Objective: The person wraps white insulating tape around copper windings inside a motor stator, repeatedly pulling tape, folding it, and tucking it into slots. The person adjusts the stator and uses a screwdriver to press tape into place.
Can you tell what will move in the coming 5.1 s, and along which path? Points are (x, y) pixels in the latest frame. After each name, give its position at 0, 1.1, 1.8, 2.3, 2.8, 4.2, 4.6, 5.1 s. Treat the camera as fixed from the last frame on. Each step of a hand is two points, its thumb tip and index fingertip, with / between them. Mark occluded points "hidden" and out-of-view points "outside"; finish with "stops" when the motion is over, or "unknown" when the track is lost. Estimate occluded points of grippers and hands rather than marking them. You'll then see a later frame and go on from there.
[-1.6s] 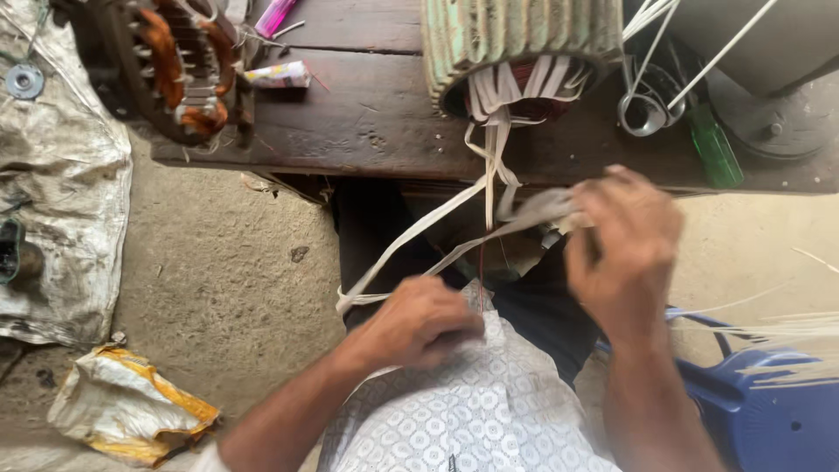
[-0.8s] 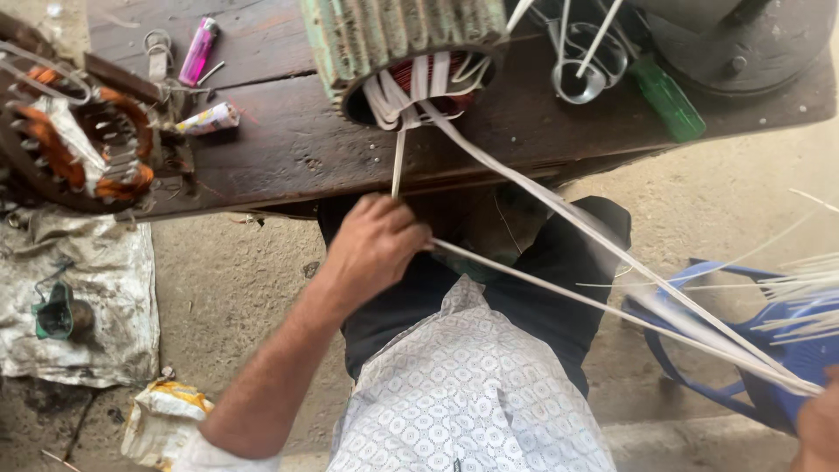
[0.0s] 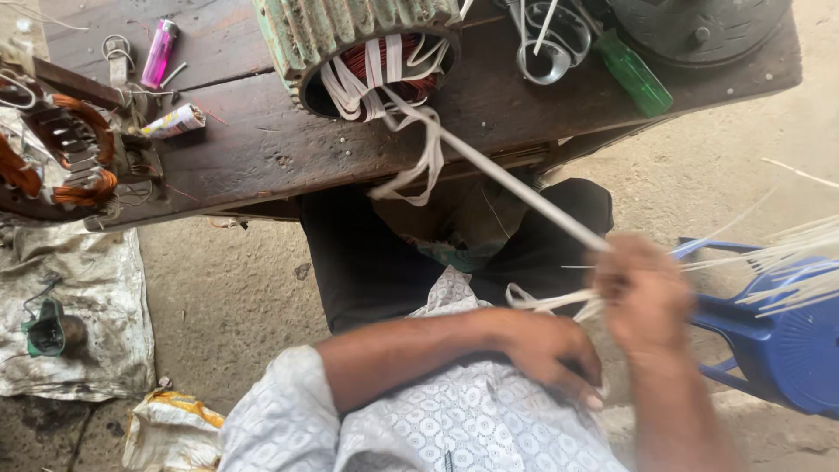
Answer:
white insulating tape: (518, 187) (493, 192) (515, 201) (548, 211) (511, 205) (414, 171) (414, 171) (426, 144)
left hand: (592, 408)/(588, 393) (417, 151)/(418, 135) (434, 156)/(423, 121) (438, 147)/(391, 122) (437, 157)/(413, 144) (423, 207)/(397, 156) (425, 201)/(387, 143) (435, 164)/(396, 94)
right hand: (631, 251)/(620, 266) (590, 243)/(574, 263) (663, 263)/(631, 287) (724, 290)/(684, 323) (621, 297)/(629, 305) (449, 126)/(449, 112) (449, 134)/(447, 117) (454, 148)/(441, 123)

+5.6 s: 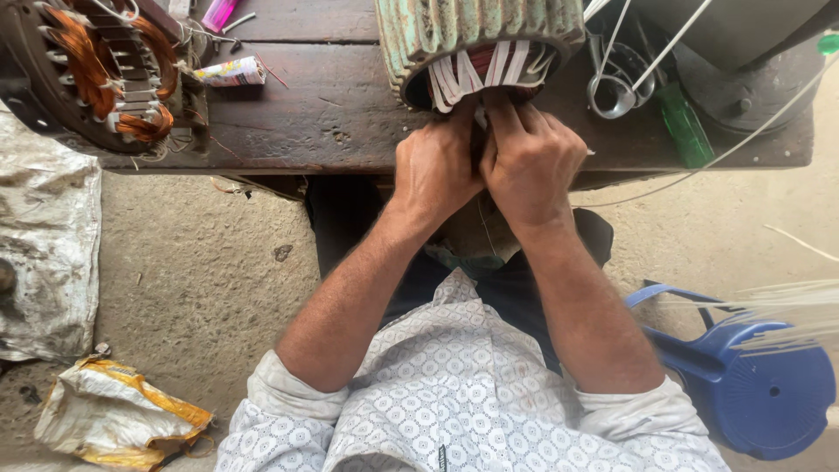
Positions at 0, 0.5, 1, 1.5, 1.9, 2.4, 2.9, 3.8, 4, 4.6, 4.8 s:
white insulating tape: (481, 118) (513, 176) (465, 169) (474, 202) (512, 185) (514, 192) (564, 295) (480, 134) (548, 160) (548, 185) (481, 154)
left hand: (487, 149)/(471, 87) (483, 147)/(458, 126) (439, 131)/(441, 138) (436, 162)/(429, 169) (508, 232)/(503, 250) (456, 263)/(452, 299) (532, 191)/(541, 205) (461, 170)/(474, 155) (481, 172)/(478, 164) (461, 164)/(448, 148) (458, 183)/(448, 155)
right hand: (500, 116)/(495, 90) (531, 135)/(523, 115) (481, 136)/(479, 112) (490, 144)/(486, 141) (507, 311)/(510, 301) (466, 269)/(472, 264) (669, 412)/(669, 416) (502, 149)/(500, 140) (579, 238)/(575, 234) (602, 258)/(616, 241) (519, 154)/(533, 129)

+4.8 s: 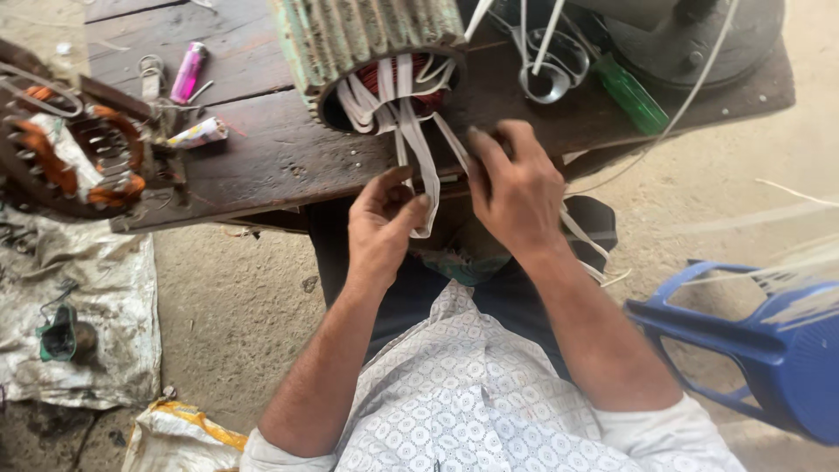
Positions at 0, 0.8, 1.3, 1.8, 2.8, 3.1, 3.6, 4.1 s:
green ribbed motor stator: (371, 50) (371, 50) (371, 50) (371, 50) (371, 50) (371, 50) outside (303, 85)
white insulating tape: (426, 170) (481, 179) (505, 214) (520, 241) (477, 168) (480, 171) (452, 127) (488, 224)
twisted copper wire needle: hidden hidden hidden hidden (492, 252) (455, 257) (399, 265) (345, 272)
left hand: (424, 199)/(413, 173) (478, 213)/(464, 169) (451, 184)/(423, 131) (435, 169)/(405, 151) (469, 263)/(469, 250) (355, 174)/(343, 163) outside (228, 25)/outside
right hand: (474, 160)/(482, 134) (518, 240)/(522, 244) (629, 343)/(598, 347) (656, 363)/(636, 385) (514, 266)/(524, 238) (515, 199)/(513, 200) (466, 70)/(457, 52) (387, 259)/(382, 262)

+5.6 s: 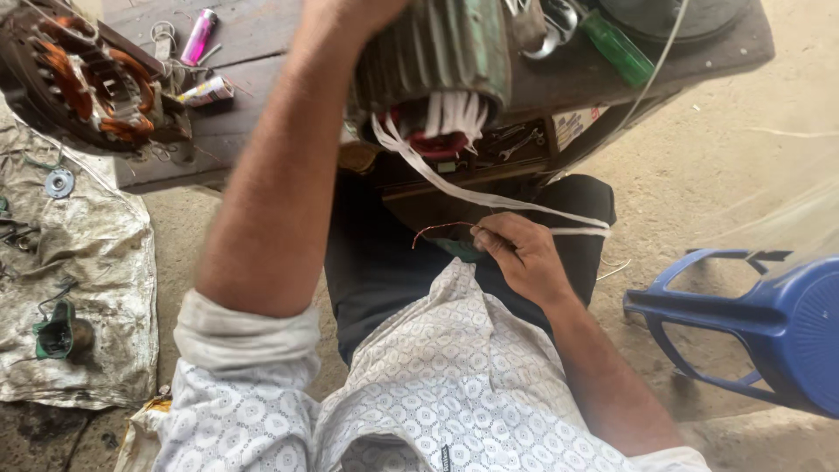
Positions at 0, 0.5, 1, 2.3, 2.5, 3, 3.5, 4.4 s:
green ribbed motor stator: hidden (397, 56) (401, 96) stops
white insulating tape: (492, 201) (499, 214) (493, 217) (421, 224) (414, 230) (398, 229) (370, 204) (409, 252)
twisted copper wire needle: (442, 227) (449, 234) (463, 202) (439, 162) (431, 169) hidden hidden (450, 259)
right hand: (480, 234)/(476, 229) (491, 266)/(486, 253) (499, 240)/(492, 226) (444, 182)/(445, 168) (436, 188)/(437, 173) (426, 157)/(429, 137) (433, 146)/(436, 146) (382, 374)/(348, 352)

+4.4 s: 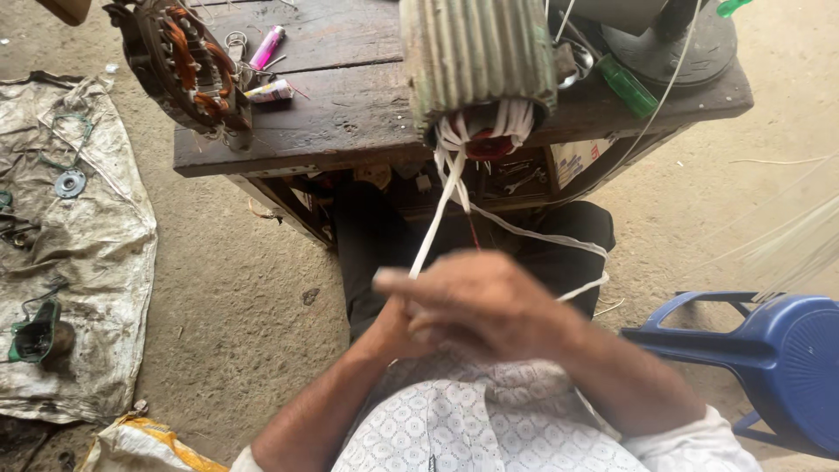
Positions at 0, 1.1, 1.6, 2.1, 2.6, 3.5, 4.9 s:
green ribbed motor stator: (478, 68) (469, 54) (467, 68) stops
white insulating tape: (435, 223) (419, 226) (383, 215) (523, 213) (538, 254) (547, 213) (513, 244)
twisted copper wire needle: (473, 232) (472, 261) (442, 258) hidden hidden hidden hidden
left hand: (469, 317)/(473, 309) (405, 315)/(415, 314) (371, 268)/(402, 246) (331, 205)/(436, 191) (454, 154)/(474, 161) (383, 169)/(411, 192) (457, 206)/(462, 184)
right hand: (413, 310)/(392, 274) (427, 76)/(434, 36) (459, 267)/(447, 266) (834, 302)/(775, 344) (806, 311)/(824, 330) (692, 336)/(698, 353) (580, 324)/(591, 303)

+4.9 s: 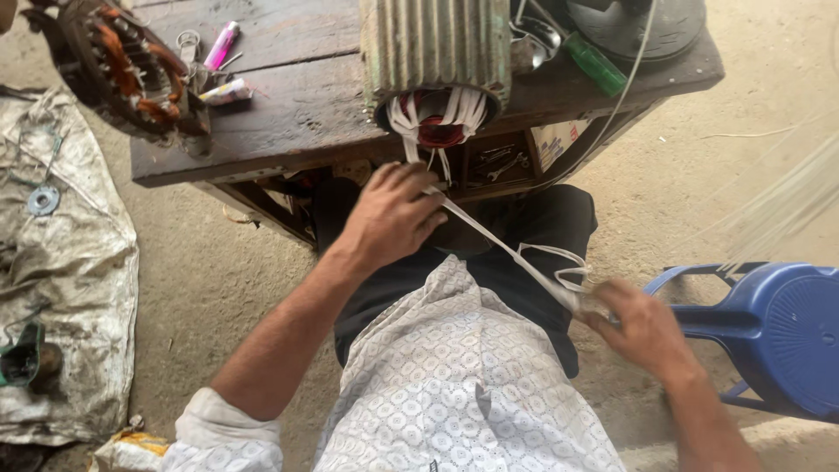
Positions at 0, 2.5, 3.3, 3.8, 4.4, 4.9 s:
green ribbed motor stator: (437, 66) outside outside outside outside (427, 7)
white insulating tape: (498, 243) (502, 103) (502, 103) (502, 103) (502, 103) (475, 158)
green-handled screwdriver: (586, 55) (424, 64) hidden hidden hidden (373, 78)
left hand: (440, 205)/(443, 182) outside (425, 0)/outside unknown
right hand: (573, 317)/(582, 294) (464, 74)/(458, 44) (475, 92)/(480, 60) (457, 86)/(471, 71) (485, 85)/(489, 79) (456, 112)/(461, 100)

